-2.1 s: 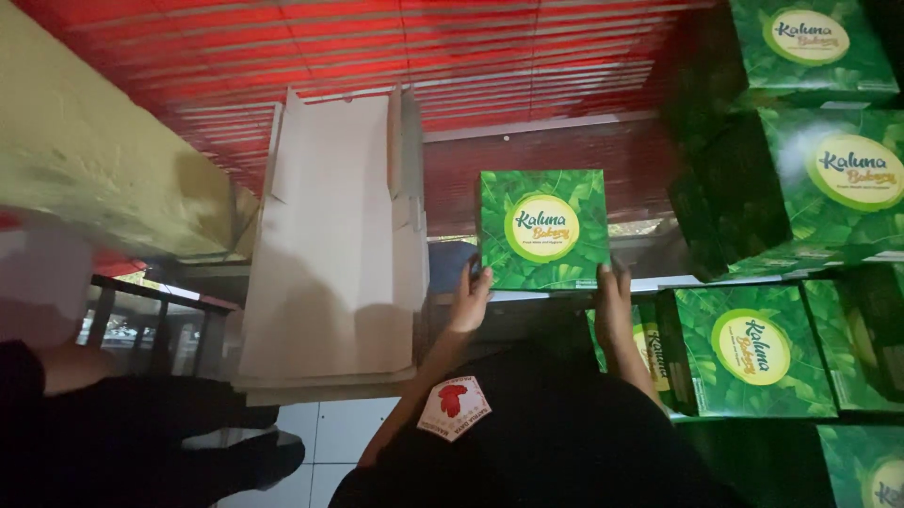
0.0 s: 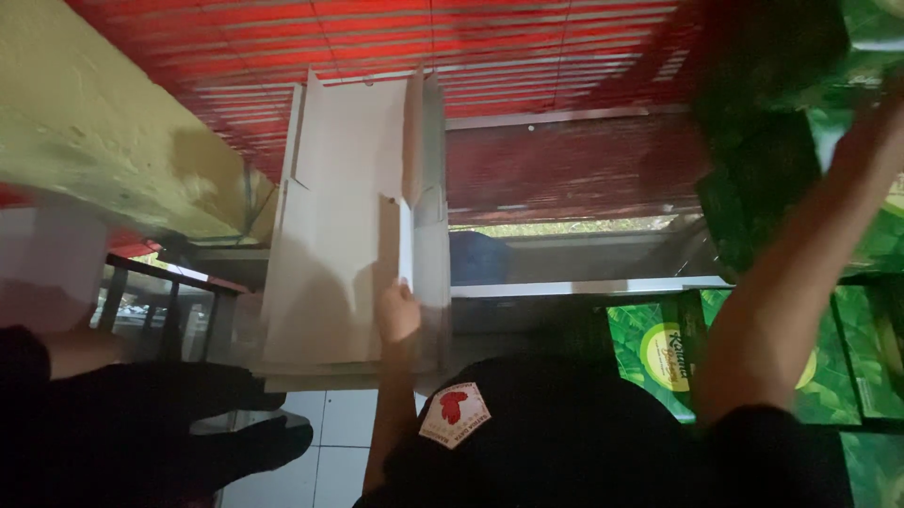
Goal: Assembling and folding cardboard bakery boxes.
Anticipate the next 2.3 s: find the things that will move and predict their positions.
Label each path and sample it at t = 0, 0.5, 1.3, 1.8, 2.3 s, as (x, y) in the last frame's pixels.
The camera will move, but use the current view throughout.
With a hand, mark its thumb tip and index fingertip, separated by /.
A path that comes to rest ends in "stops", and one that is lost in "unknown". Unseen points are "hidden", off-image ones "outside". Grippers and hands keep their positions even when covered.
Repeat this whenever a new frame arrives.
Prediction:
assembled green Kaluna Bakery box: (855, 35) outside stops
unfolded cardboard box blank: (346, 223) (434, 214) (515, 232) (516, 228) (527, 224)
left hand: (408, 287)/(415, 298) (492, 293)/(494, 281) (563, 365)/(558, 358) (558, 334)/(556, 324) (581, 317)/(582, 309)
right hand: (881, 92)/(885, 78) (548, 270)/(526, 264) (589, 308)/(586, 324) (590, 308)/(583, 316) (599, 319)/(588, 320)

